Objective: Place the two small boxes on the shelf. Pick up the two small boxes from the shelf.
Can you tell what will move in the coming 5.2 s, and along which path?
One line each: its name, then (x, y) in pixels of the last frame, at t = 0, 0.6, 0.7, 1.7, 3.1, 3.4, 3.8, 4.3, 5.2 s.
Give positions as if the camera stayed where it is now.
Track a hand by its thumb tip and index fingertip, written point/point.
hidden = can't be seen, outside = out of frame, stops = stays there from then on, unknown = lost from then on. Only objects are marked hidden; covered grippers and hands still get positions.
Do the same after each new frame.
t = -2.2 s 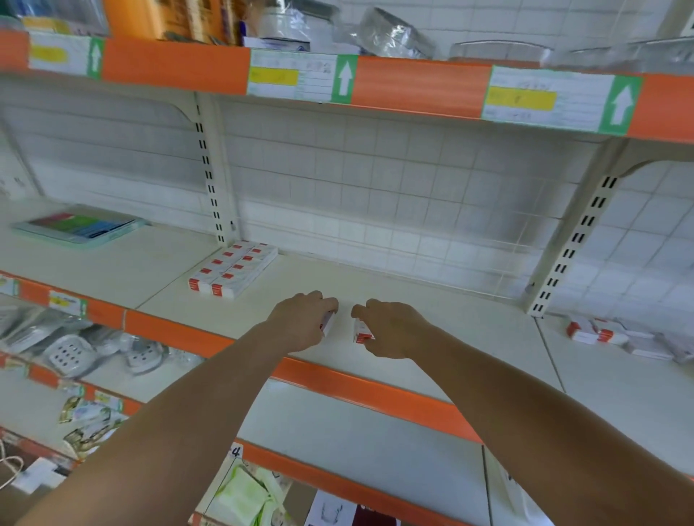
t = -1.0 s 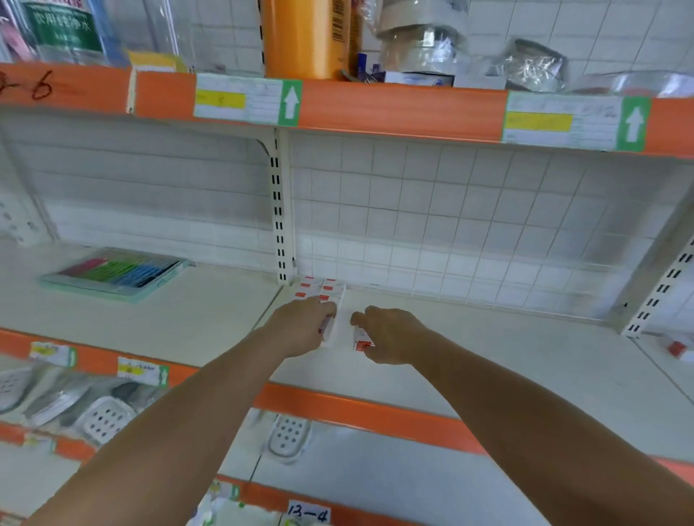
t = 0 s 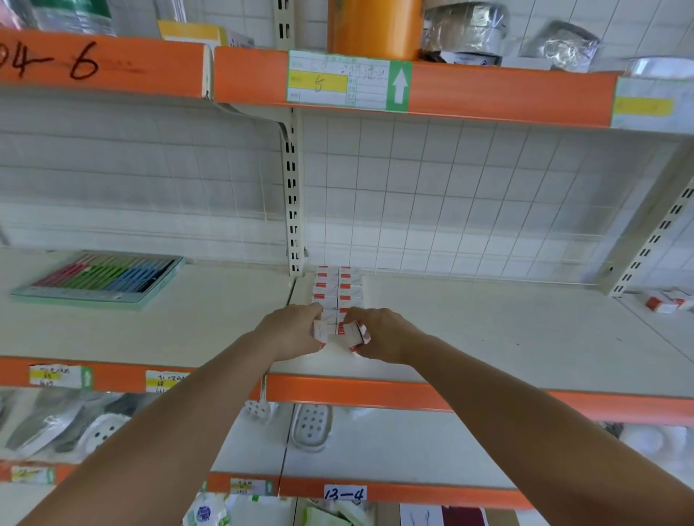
small white and red staples box: (322, 331) (328, 342) (326, 343) (325, 345) hidden (315, 338) stops
small white and red staples box: (354, 335) (350, 350) (348, 350) (347, 345) hidden hidden (345, 340) stops
left hand: (323, 342)/(320, 323) (331, 347)/(328, 329) (328, 353)/(330, 325) (327, 341)/(319, 318) (412, 320)/(395, 311) (466, 326)/(447, 318) (590, 344)/(562, 335) outside/(668, 350) outside/(675, 300)
right hand: (354, 347)/(342, 318) (352, 354)/(349, 326) (355, 354)/(349, 327) (350, 340)/(345, 321) (454, 338)/(451, 322) (510, 344)/(504, 327) (634, 366)/(620, 344) outside outside

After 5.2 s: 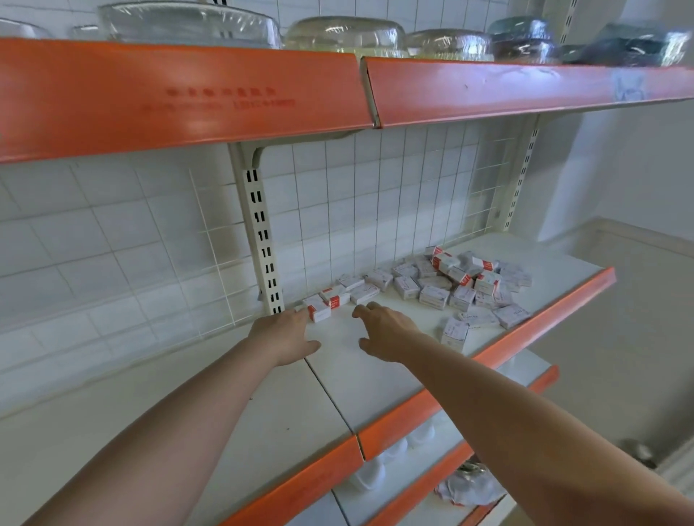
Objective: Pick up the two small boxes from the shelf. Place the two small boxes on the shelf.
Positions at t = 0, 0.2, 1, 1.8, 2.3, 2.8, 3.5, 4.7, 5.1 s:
small white and red staples box: (317, 309) (317, 309) (323, 302) (315, 318) (266, 345) (159, 427) outside outside outside
small white and red staples box: (335, 297) (335, 297) (335, 299) (337, 305) (306, 320) (224, 388) (46, 505) outside outside
left hand: (322, 336)/(308, 312) (325, 330)/(310, 305) (338, 301)/(318, 302) (310, 319)/(305, 307) (258, 357)/(255, 328) (135, 445)/(146, 396) outside outside outside
right hand: (360, 335)/(352, 306) (363, 329)/(351, 299) (350, 304)/(326, 280) (337, 309)/(327, 292) (305, 320)/(293, 303) (227, 393)/(210, 366) (40, 519)/(26, 472) outside outside

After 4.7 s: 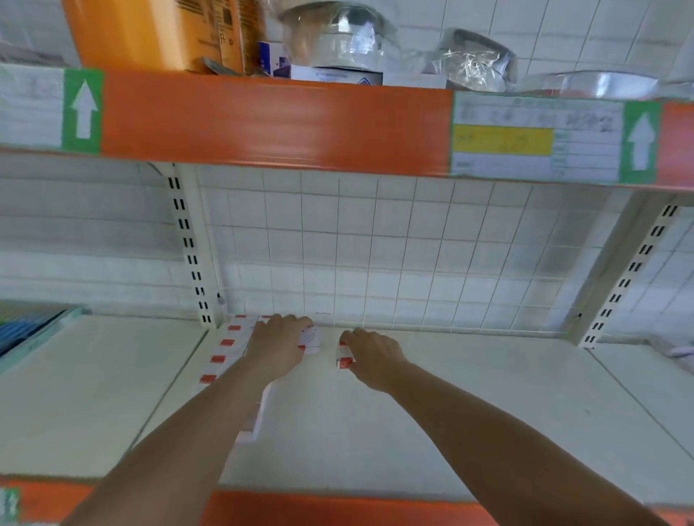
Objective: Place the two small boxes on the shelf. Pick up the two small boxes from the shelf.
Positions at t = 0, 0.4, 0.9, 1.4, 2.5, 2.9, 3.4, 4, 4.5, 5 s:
small white and red staples box: (310, 338) (312, 333) (306, 329) (302, 327) (295, 328) stops
small white and red staples box: (345, 356) (330, 338) (322, 332) stops
left hand: (297, 338)/(310, 319) (296, 328)/(312, 311) (293, 321)/(304, 309) (287, 323)/(299, 313) (364, 339)/(366, 326) (439, 367)/(437, 347) (598, 418)/(579, 392) outside outside outside
right hand: (350, 356)/(344, 337) (335, 335)/(332, 320) (335, 332)/(328, 321) (334, 331)/(327, 320) (404, 358)/(398, 333) (479, 388)/(469, 358) (645, 434)/(623, 395) outside outside outside

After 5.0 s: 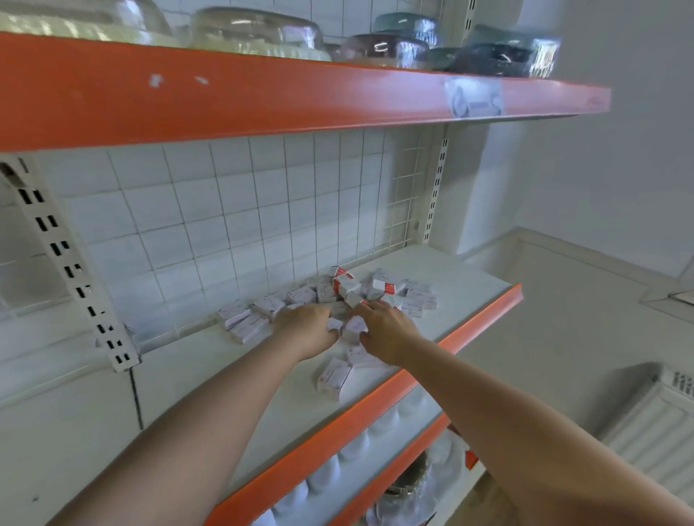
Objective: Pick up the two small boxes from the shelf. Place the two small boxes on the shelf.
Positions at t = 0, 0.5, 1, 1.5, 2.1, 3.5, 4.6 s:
small white and red staples box: (354, 298) (362, 304) (362, 305) (359, 299) (315, 298) (77, 483) outside
small white and red staples box: (385, 311) (394, 303) (392, 304) (388, 302) (355, 302) (164, 438) outside
left hand: (338, 327)/(326, 316) (372, 309)/(356, 285) (371, 306)/(363, 291) (360, 298)/(353, 285) (320, 303)/(309, 285) (65, 505)/(50, 482) outside
right hand: (362, 328)/(354, 307) (389, 309)/(378, 286) (382, 316)/(372, 295) (379, 310)/(369, 290) (343, 310)/(336, 286) (152, 449)/(159, 405) outside

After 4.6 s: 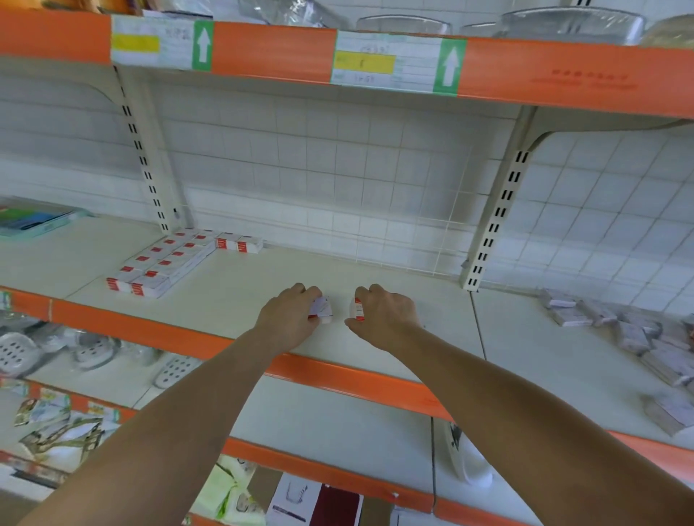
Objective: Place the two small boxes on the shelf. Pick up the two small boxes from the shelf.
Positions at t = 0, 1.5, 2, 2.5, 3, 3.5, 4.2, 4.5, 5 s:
small white and red staples box: (320, 309) (210, 248) (222, 250) (220, 249) (220, 247) (216, 246) (211, 246) (211, 246) hidden
small white and red staples box: (357, 310) (234, 259) (239, 253) (231, 252) (235, 251) stops
left hand: (318, 312)/(320, 292) (207, 251)/(220, 239) (218, 249)/(230, 234) (216, 245)/(229, 232) (214, 244)/(227, 234) (222, 246)/(231, 236) (267, 256)/(275, 252) (313, 272)/(320, 267) (426, 312)/(433, 300)
right hand: (347, 312)/(359, 293) (227, 263)/(243, 247) (230, 256)/(246, 244) (234, 254)/(241, 242) (244, 255)/(247, 245) (262, 262)/(264, 251) (299, 275)/(305, 262) (342, 294)/(351, 279) (460, 337)/(470, 316)

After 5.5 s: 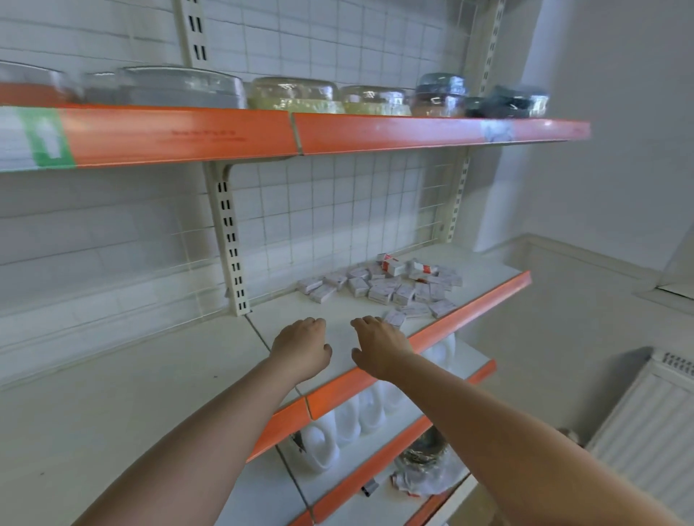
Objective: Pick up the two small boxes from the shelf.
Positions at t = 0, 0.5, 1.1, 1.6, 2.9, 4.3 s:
small white and red staples box: (393, 267) (393, 267) (393, 267) (395, 260) (393, 261) (339, 304)
small white and red staples box: (422, 269) (422, 269) (422, 269) (420, 272) (418, 270) (354, 297)
left hand: (327, 338)/(319, 327) (371, 300)/(363, 294) (393, 283)/(385, 275) (406, 275)/(395, 265) (393, 264)/(396, 260) (347, 303)/(339, 293)
right hand: (354, 344)/(354, 323) (392, 309)/(393, 291) (418, 285)/(413, 273) (422, 271)/(420, 258) (425, 269)/(415, 261) (364, 288)/(348, 279)

